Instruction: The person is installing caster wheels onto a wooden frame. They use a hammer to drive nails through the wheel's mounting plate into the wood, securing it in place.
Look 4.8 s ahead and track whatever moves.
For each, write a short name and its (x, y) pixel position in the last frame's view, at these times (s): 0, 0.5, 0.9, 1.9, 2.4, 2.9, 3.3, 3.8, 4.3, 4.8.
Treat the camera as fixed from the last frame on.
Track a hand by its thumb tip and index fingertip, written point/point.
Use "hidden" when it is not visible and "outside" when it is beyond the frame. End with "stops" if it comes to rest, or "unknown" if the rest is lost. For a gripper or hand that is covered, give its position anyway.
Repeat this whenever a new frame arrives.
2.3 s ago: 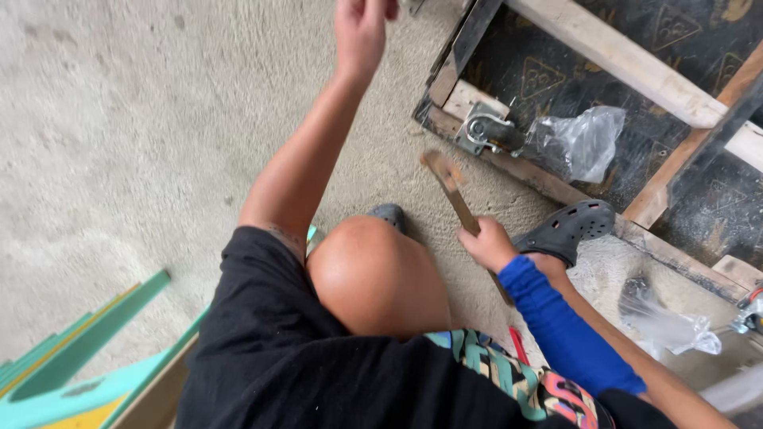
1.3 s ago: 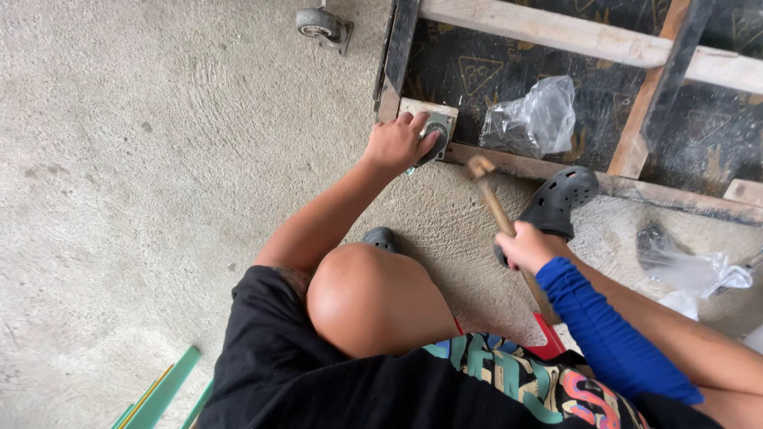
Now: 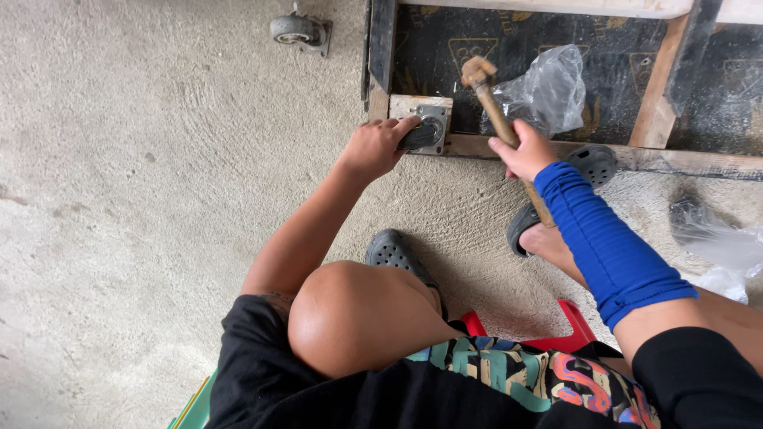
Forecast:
claw hammer with wooden handle: (502, 127) (484, 145) (469, 153) (469, 153) (469, 153) (469, 153) (469, 153) (475, 144) (534, 128) (508, 142)
small metal nail: hidden hidden hidden hidden hidden (503, 79) (445, 42) (427, 103) (445, 108) (449, 109)
left hand: (405, 150)/(414, 116) (407, 171)/(403, 118) (402, 169)/(397, 126) (375, 175)/(367, 146) (388, 153)/(386, 127) (505, 87)/(500, 83) (448, 56)/(439, 56) (430, 110)/(425, 104) (442, 112)/(439, 107) (448, 121)/(448, 113)
right hand: (493, 140)/(504, 143) (472, 159)/(495, 167) (493, 123)/(492, 120) (464, 133)/(461, 131) (474, 125)/(470, 119) (503, 101)/(509, 93) (483, 83)/(485, 83) (464, 143)/(479, 132) (517, 138)/(521, 136) (494, 153)/(500, 150)

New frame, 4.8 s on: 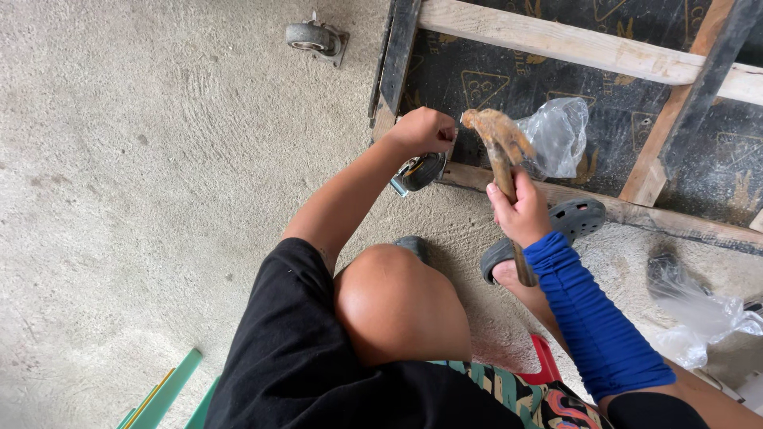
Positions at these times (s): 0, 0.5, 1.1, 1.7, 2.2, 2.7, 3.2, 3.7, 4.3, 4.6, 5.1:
claw hammer with wooden handle: (505, 179) (503, 182) (489, 184) (486, 177) (484, 180) (480, 177) (479, 171) (483, 167) (513, 163) (490, 177) (486, 173)
swivel caster wheel with brake: (423, 170) (423, 170) (423, 170) (433, 160) (433, 159) (434, 156) (434, 156) (434, 156) (436, 155) (435, 155) (433, 162)
left hand: (450, 146)/(451, 138) (453, 145)/(453, 136) (453, 146)/(454, 137) (440, 183)/(419, 144) (441, 181)/(413, 154) (440, 181)/(416, 153) (438, 182)/(415, 151) (438, 180)/(416, 148) (440, 176)/(416, 139) (440, 177)/(416, 135) (445, 191)/(419, 142)
right hand: (491, 187)/(496, 185) (488, 190)/(496, 193) (480, 185)/(487, 186) (476, 180)/(482, 182) (477, 184)/(484, 189) (479, 183)/(483, 182) (477, 177)/(484, 181) (480, 173)/(485, 172) (505, 181)/(503, 182) (486, 191)/(489, 189) (485, 186)/(490, 184)

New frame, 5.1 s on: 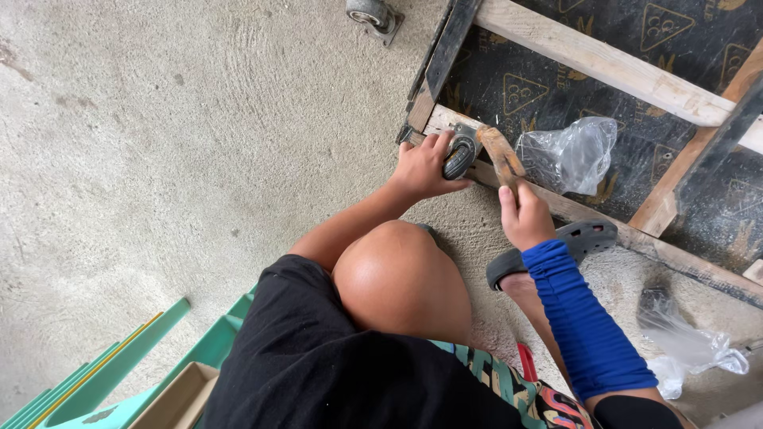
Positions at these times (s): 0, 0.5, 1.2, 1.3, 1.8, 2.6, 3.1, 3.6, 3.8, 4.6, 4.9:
claw hammer with wooden handle: (508, 176) (508, 174) (512, 185) (509, 187) (510, 183) (505, 174) (507, 177) (515, 171) (547, 201) (516, 184) (509, 177)
left hand: (464, 188)/(447, 135) (445, 168)/(443, 148) (440, 170)/(443, 146) (443, 169)/(443, 147) (440, 171)/(441, 147) (441, 169)/(441, 142) (443, 164)/(444, 140) (445, 167)/(444, 138) (442, 167)/(443, 140) (443, 166)/(440, 142) (442, 159)/(443, 137)
right hand: (504, 189)/(508, 189) (506, 189)/(511, 192) (517, 193)/(531, 195) (513, 199)/(531, 197) (513, 192)/(532, 188) (509, 180)/(504, 191) (504, 182)/(502, 191) (515, 179)/(509, 188) (530, 204)/(514, 209) (512, 201)/(506, 206) (508, 180)/(503, 198)

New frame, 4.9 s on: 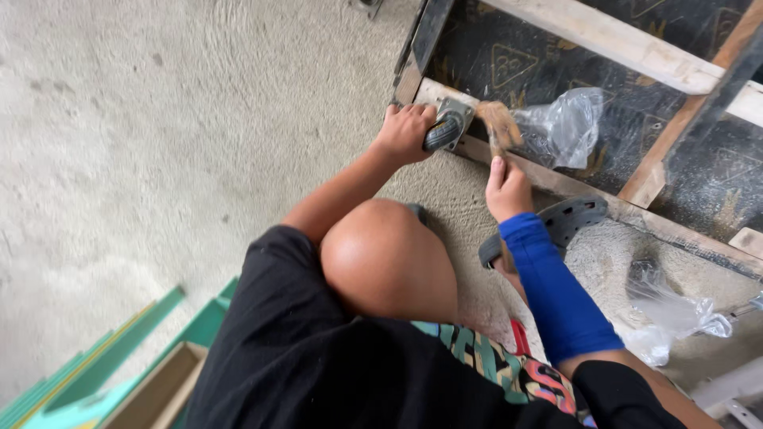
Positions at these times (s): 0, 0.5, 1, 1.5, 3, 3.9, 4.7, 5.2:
claw hammer with wooden handle: (500, 153) (488, 158) (488, 157) (499, 157) (492, 176) (495, 141) (522, 162) (506, 174)
right hand: (498, 156)/(494, 175) (485, 167)/(488, 174) (489, 172)/(493, 188) (496, 164)/(495, 167) (496, 164)/(483, 187) (491, 145)/(491, 159) (500, 196)/(506, 197) (501, 199)/(488, 214)

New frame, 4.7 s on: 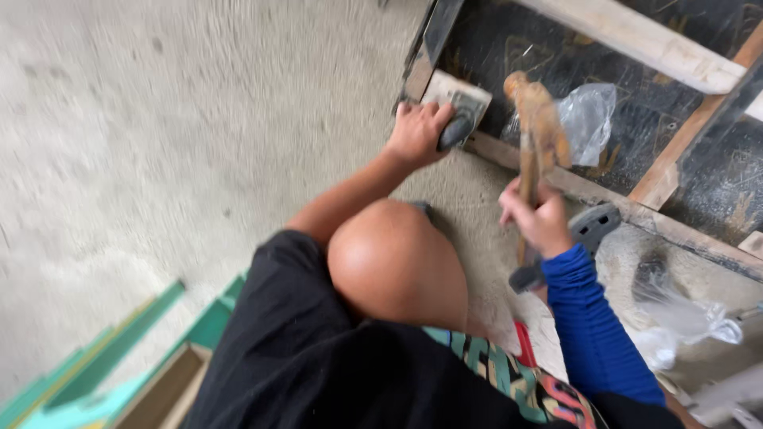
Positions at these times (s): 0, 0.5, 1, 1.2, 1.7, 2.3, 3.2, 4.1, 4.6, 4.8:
claw hammer with wooden handle: (533, 161) (515, 172) (517, 184) (511, 150) (528, 178) (502, 154) (516, 166) (502, 124) (516, 118) (507, 125)
left hand: (445, 143)/(450, 111) (445, 146)/(450, 112) (442, 144)/(450, 111) (443, 144)/(448, 111) (443, 139)/(448, 111) (443, 140)/(448, 107) (441, 154)/(445, 117) stops
right hand: (509, 196)/(515, 196) (510, 198)/(495, 212) (509, 203)/(493, 204) (514, 191)/(498, 206) (517, 205)/(497, 214) (506, 176)/(497, 197) (527, 186)/(543, 180) (504, 141)/(519, 140) (507, 131)/(522, 124) (498, 138)/(512, 130)

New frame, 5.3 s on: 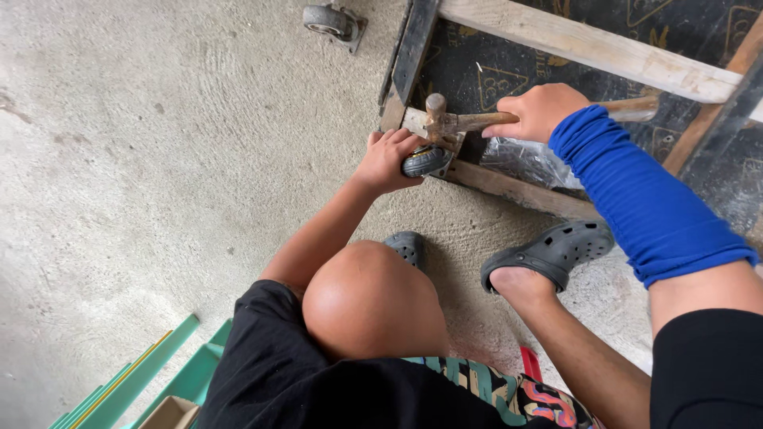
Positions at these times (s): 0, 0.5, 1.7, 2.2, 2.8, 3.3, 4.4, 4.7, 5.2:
claw hammer with wooden handle: (507, 118) (490, 140) (495, 132) (507, 127) (505, 141) (506, 134) (508, 120) (497, 140) (508, 158)
left hand: (418, 181)/(425, 145) (422, 191)/(423, 151) (438, 188)/(428, 138) (468, 100)/(484, 116) (473, 91)/(490, 102) (474, 73)/(486, 89) (441, 52)/(455, 70) (461, 24)/(488, 45) (500, 114)/(494, 112)
right hand: (488, 136)/(513, 123) (485, 153)/(510, 149) (501, 149)/(512, 136) (508, 140)/(517, 127) (511, 152)/(509, 136) (517, 146)/(519, 137) (514, 129)/(515, 117) (499, 163)/(512, 154) (513, 179)/(532, 175)

